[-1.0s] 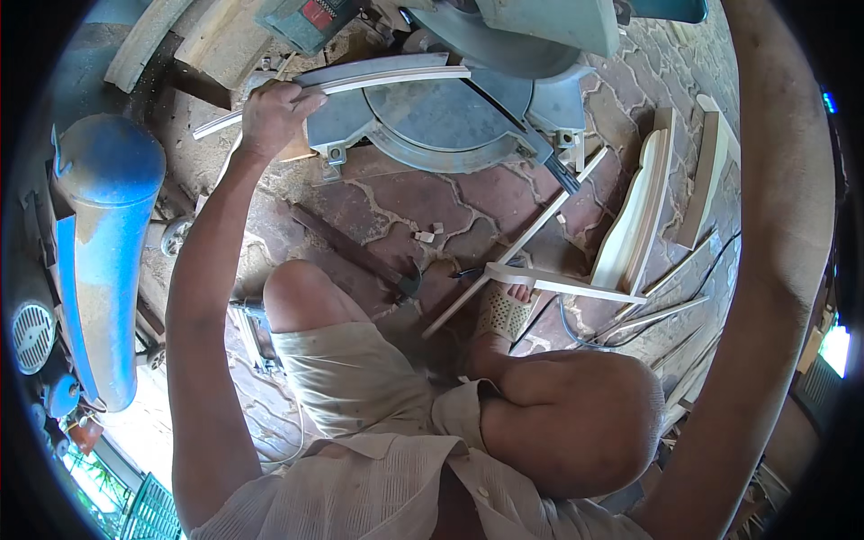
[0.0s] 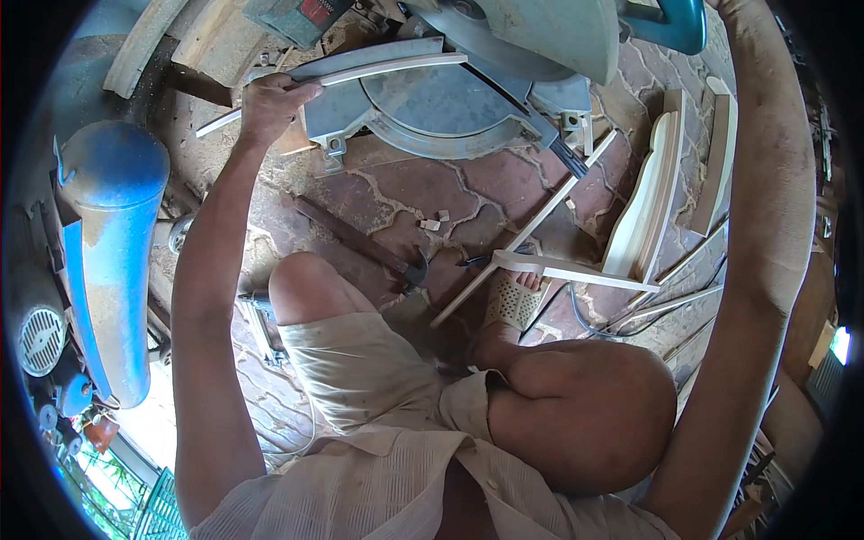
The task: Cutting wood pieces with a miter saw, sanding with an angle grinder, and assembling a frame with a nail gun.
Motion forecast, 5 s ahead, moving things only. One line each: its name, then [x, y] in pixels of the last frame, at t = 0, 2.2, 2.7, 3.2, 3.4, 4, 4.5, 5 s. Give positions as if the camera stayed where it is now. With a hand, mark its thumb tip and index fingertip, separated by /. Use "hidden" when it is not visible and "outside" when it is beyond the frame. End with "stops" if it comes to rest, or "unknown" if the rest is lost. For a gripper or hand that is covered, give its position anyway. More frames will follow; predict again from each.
thin wooden molding strip: [328, 78] [315, 81] [337, 109] [486, 245] [556, 258] [546, 263] [549, 274] [569, 307]
miter saw with teal handle: [533, 34] [521, 57] outside stops
scalloped wooden frame: [644, 209] [644, 209] [644, 209] [644, 209] [644, 209] [644, 209] [682, 257] [710, 292]
left hand: [320, 88]/[300, 101] [315, 89]/[294, 82] [297, 150]/[295, 149] [537, 264]/[527, 257] [559, 257]/[546, 258] [527, 270]/[521, 254] [524, 287]/[529, 272] [540, 298]/[522, 295]

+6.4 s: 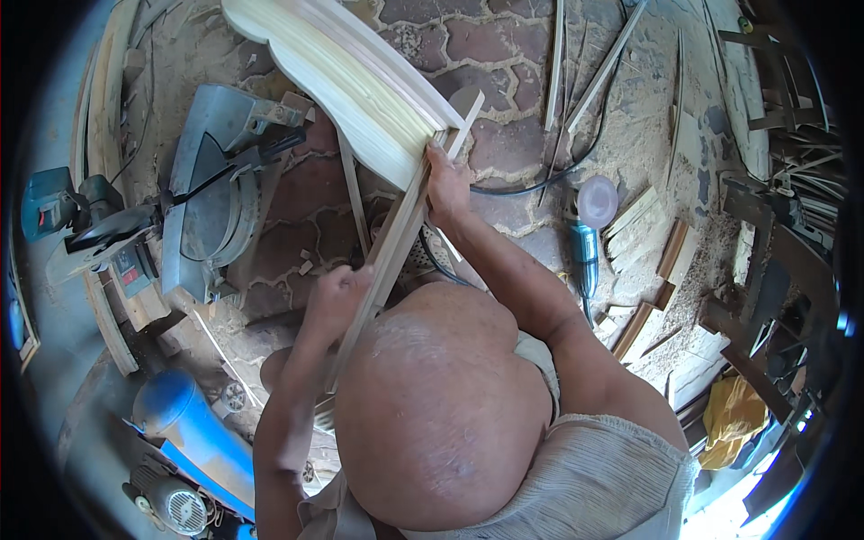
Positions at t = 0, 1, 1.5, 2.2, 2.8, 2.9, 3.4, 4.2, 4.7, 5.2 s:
thin wooden molding strip: [385, 256] [390, 255] [395, 242] [356, 256] [379, 257] [379, 259] [381, 255] [488, 201] [468, 177] [433, 190]
scalloped wooden frame: [371, 101] [356, 108] [364, 106] [356, 108] [349, 112] [349, 112] [349, 112] [349, 112] [353, 108] [337, 112]
left hand: [366, 274]/[355, 287] [373, 315]/[360, 324] [392, 263]/[374, 269] [336, 329]/[324, 343] [344, 332]/[335, 349] [345, 331]/[333, 346] [341, 308]/[323, 320] [361, 253]/[338, 258] [381, 298]/[366, 292] [373, 317]/[358, 303]
right hand: [436, 142]/[425, 160] [432, 144]/[427, 163] [435, 145]/[430, 163] [417, 137]/[424, 155] [444, 159]/[435, 148] [446, 159]/[438, 152] [458, 182]/[439, 167] [469, 181]/[453, 176] [453, 169]/[457, 154] [506, 264]/[511, 250]

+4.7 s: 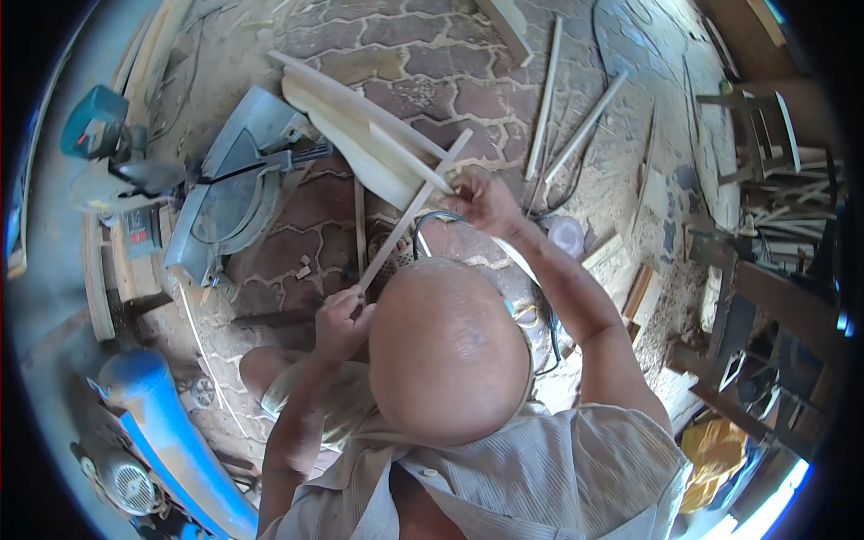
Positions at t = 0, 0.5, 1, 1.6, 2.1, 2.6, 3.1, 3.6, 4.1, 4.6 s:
thin wooden molding strip: [459, 197] [430, 205] [430, 205] [430, 205] [430, 205] [430, 205] [430, 205] [429, 229] [429, 237] [435, 240]
teal angle grinder: [563, 246] [543, 266] [537, 216] [341, 183] [340, 221] [335, 229] [273, 263] [268, 301] [282, 308] [288, 310]
left hand: [372, 300]/[359, 293] [361, 318]/[349, 304] [388, 300]/[381, 282] [370, 281]/[329, 242] [373, 298]/[341, 281] [379, 308]/[348, 278] [304, 288]/[280, 270] [286, 334]/[284, 305] [295, 342]/[297, 311] [300, 343]/[302, 312]
right hand: [445, 198]/[450, 187] [482, 285]/[487, 273] [511, 265]/[517, 240] [329, 213]/[326, 193] [326, 231]/[361, 187] [337, 232]/[340, 215] [373, 220]/[376, 193] [402, 239]/[387, 218] [397, 250]/[384, 228] [397, 252]/[385, 230]

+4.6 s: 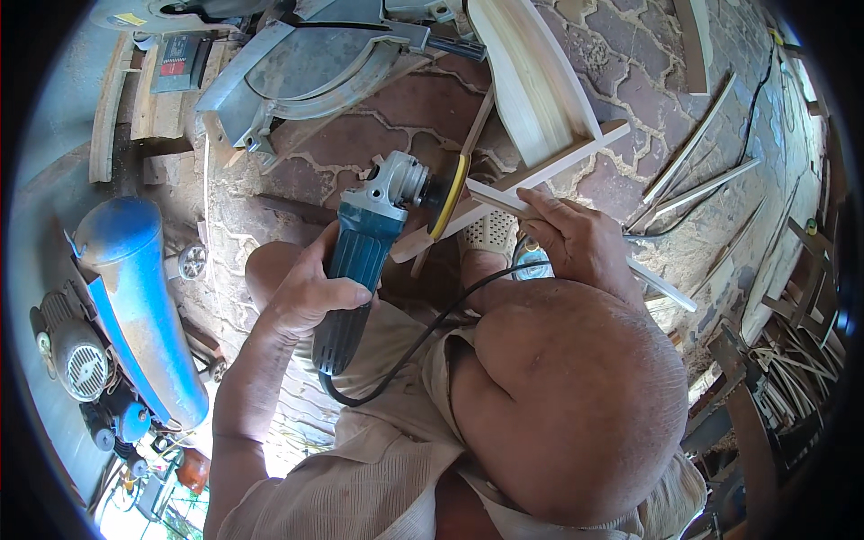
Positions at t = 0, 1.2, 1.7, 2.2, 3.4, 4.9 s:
thin wooden molding strip: [581, 240] [627, 220] [627, 220] [601, 189] [441, 210] [490, 196]
teal angle grinder: [365, 240] [532, 131] [706, 196] [680, 309] [634, 284] [634, 284]
left hand: [363, 291]/[368, 235] [537, 180]/[536, 152] [663, 232]/[657, 203] [607, 176]/[593, 186] [462, 201]/[458, 220] [467, 236]/[442, 214]
right hand: [530, 227]/[526, 193] [558, 124]/[512, 111] [703, 208]/[665, 131] [675, 290]/[677, 286] [555, 275]/[559, 259] [548, 142]/[551, 154]

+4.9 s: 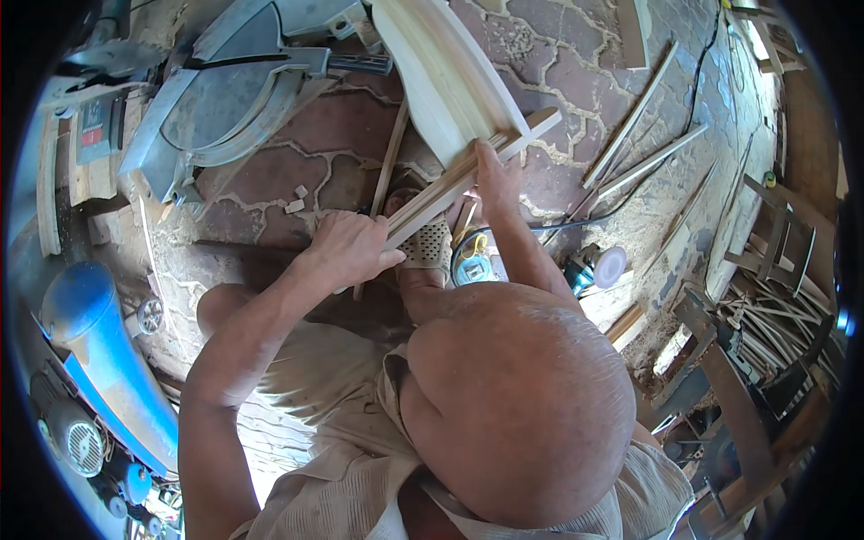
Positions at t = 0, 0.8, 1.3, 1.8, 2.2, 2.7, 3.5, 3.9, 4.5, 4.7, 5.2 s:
thin wooden molding strip: [419, 209] [402, 289] [412, 342] [451, 355] [452, 357] [432, 348] [446, 349] [444, 346] [438, 334] [462, 278] [439, 352]
scalloped wooden frame: [452, 81] [499, 82] [546, 70] [534, 80] [545, 86] [539, 73] [539, 79] [540, 83] [538, 80] [548, 77] [543, 88]
blue ballpoint pen: hidden [320, 248] [320, 248] [320, 248] [320, 248] [320, 248] [336, 354] [357, 435] [365, 454] [408, 407] [409, 196]
left hand: [399, 257]/[371, 237] [352, 266]/[337, 223] [405, 246]/[395, 231] [412, 188]/[410, 184] [392, 191]/[387, 181] [400, 208]/[391, 211] [373, 214]/[370, 212] [241, 364]/[182, 215] [289, 452]/[246, 473] [433, 452]/[454, 462] [427, 201]/[420, 215]
right hand: [473, 143]/[479, 153] [489, 168]/[462, 169] [477, 163]/[430, 144] [480, 168]/[440, 147] [489, 166]/[443, 146] [479, 169]/[435, 148] [483, 171]/[443, 150] stops

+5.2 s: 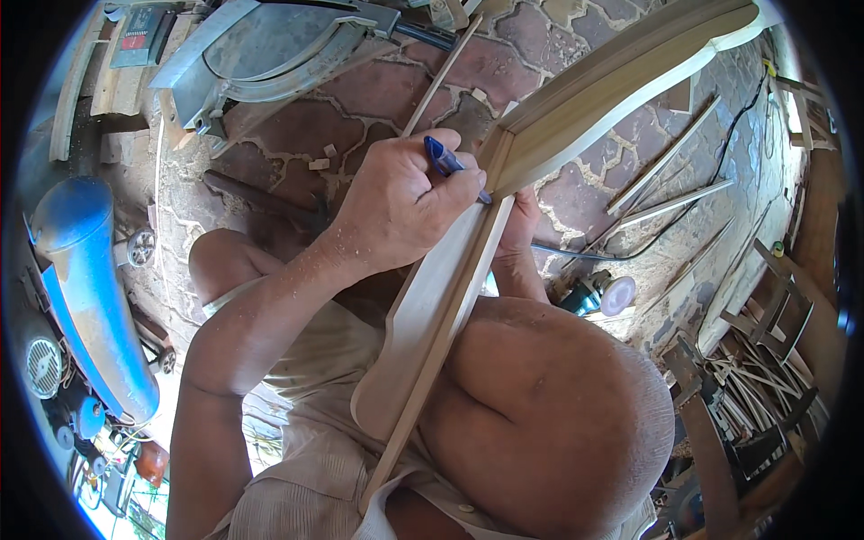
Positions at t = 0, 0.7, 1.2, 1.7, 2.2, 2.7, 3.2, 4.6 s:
thin wooden molding strip: [439, 344] [447, 346] [444, 344] [427, 345] [442, 243] [325, 171] [94, 260] [160, 101]
scalloped wooden frame: [601, 101] [598, 103] [601, 99] [601, 83] [599, 111] [592, 107] [801, 278] [801, 278]
blue ballpoint pen: [455, 169] [460, 157] [447, 151] [358, 137] [374, 246] [272, 188] [85, 318] [185, 310]
left hand: [476, 176]/[462, 189] [474, 160]/[462, 178] [470, 155]/[464, 175] [411, 130]/[423, 127] [414, 281]/[409, 263] [299, 201]/[307, 197] [103, 357]/[85, 361] [217, 440]/[214, 433]
right hand: [525, 172]/[486, 143] [526, 175]/[493, 145] [524, 173]/[483, 145] [523, 180]/[484, 161] [541, 199]/[523, 185] [571, 217]/[571, 201] unknown

